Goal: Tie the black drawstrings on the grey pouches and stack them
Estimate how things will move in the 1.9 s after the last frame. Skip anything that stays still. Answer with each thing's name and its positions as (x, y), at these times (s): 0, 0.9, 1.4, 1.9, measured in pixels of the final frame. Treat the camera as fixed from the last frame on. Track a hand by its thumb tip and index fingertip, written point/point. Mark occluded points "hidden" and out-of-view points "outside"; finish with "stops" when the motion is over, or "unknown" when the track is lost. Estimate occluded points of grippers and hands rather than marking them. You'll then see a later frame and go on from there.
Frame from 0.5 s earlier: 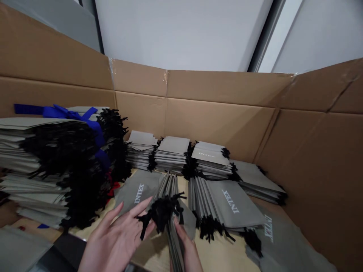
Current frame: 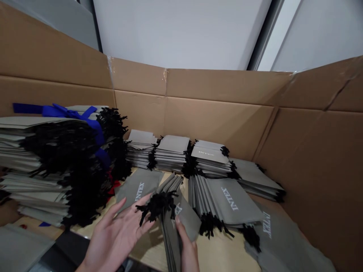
bundle of grey drawstring pouches: (175, 218) (178, 219) (183, 235) (175, 228)
left hand: (130, 200)/(144, 197) (128, 206)/(134, 204) (150, 256)/(142, 218) (152, 231)/(151, 218)
right hand: (179, 216)/(173, 214) (188, 215)/(187, 210) (192, 231)/(199, 227) (181, 231)/(180, 230)

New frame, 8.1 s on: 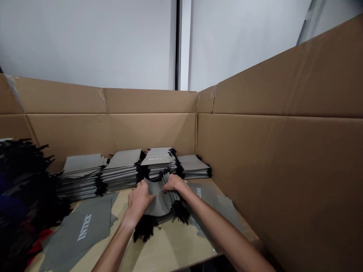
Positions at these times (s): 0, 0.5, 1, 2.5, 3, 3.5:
flat grey INTEX pouch: (201, 196) (203, 195) (204, 194) (194, 195) (194, 195) hidden

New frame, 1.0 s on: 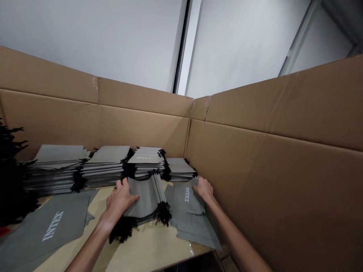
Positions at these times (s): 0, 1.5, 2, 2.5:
flat grey INTEX pouch: (187, 198) (177, 198) (177, 198) hidden

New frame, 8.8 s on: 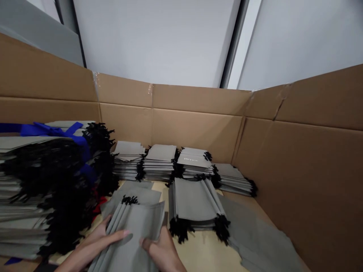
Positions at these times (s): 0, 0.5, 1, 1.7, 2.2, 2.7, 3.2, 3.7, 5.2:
bundle of grey drawstring pouches: (133, 236) (133, 217) (148, 210) (140, 236) (135, 243) (132, 240) (135, 236) (138, 235) (144, 236)
left hand: (124, 223)/(126, 213) (131, 208)/(126, 199) (143, 201)/(139, 195) (131, 238)/(129, 224) (128, 229)/(128, 219) (135, 210)/(134, 208) (134, 208)/(133, 206) (136, 208)/(135, 203) (139, 212)/(139, 203)
right hand: (141, 243)/(145, 229) (144, 213)/(151, 200) (156, 204)/(165, 189) (154, 241)/(160, 222) (155, 237)/(163, 210) (139, 214)/(139, 221) (149, 214)/(148, 210) (145, 216)/(148, 216) (153, 215)/(152, 217)

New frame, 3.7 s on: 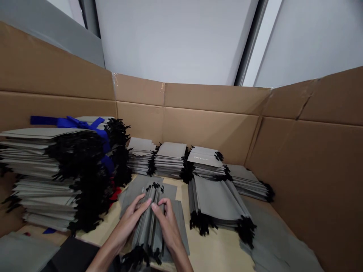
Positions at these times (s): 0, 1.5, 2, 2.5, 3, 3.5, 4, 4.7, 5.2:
bundle of grey drawstring pouches: (150, 223) (155, 224) (154, 226) (154, 227) (155, 228) (157, 226) (160, 227) (150, 227) (152, 211)
left hand: (149, 198)/(147, 194) (152, 202)/(150, 195) (151, 202)/(152, 195) (151, 203)/(152, 195) (151, 203)/(152, 195) (158, 209)/(155, 198) (156, 207)/(158, 201) (155, 214)/(148, 202) (154, 200)/(144, 192)
right hand: (157, 206)/(159, 206) (164, 206)/(163, 208) (161, 210)/(163, 202) (156, 209)/(161, 212) (158, 208)/(160, 208) (163, 206)/(164, 203) (164, 207)/(163, 201) (156, 216)/(148, 213) (162, 212)/(155, 209)

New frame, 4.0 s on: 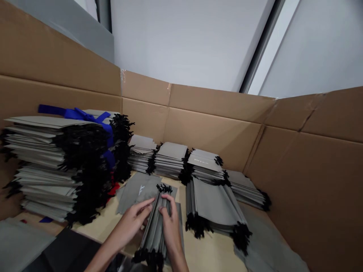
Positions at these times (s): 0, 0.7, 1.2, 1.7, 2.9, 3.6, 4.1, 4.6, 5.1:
bundle of grey drawstring pouches: (157, 225) (147, 224) (149, 208) (157, 208) (157, 208) (158, 206) stops
left hand: (154, 205)/(155, 199) (152, 211)/(146, 200) (152, 198)/(142, 189) (157, 203)/(148, 193) (141, 245)/(142, 235) (143, 248)/(145, 233) (148, 235)/(152, 229) (144, 237)/(150, 230) (148, 237)/(153, 230)
right hand: (161, 205)/(161, 199) (154, 214)/(146, 211) (159, 210)/(153, 207) (161, 218)/(154, 213) (157, 221)/(147, 211) (157, 223)/(153, 221) (157, 231)/(152, 226) (153, 233)/(151, 228) (157, 234)/(156, 236)

